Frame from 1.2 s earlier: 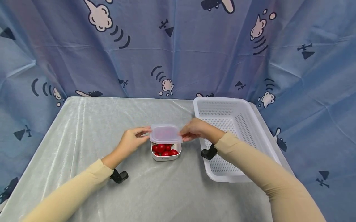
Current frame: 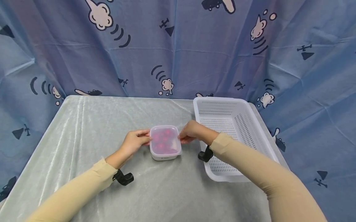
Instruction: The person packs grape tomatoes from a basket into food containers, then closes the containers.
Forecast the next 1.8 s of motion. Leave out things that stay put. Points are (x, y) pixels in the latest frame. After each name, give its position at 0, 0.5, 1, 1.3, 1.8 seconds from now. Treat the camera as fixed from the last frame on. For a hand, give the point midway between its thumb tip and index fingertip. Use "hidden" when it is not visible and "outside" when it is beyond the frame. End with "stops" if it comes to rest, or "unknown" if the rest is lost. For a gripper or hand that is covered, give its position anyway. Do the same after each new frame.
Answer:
left hand: (158, 134) (157, 134) (157, 138) (158, 143) (156, 135)
right hand: (185, 138) (183, 138) (184, 141) (185, 147) (183, 131)

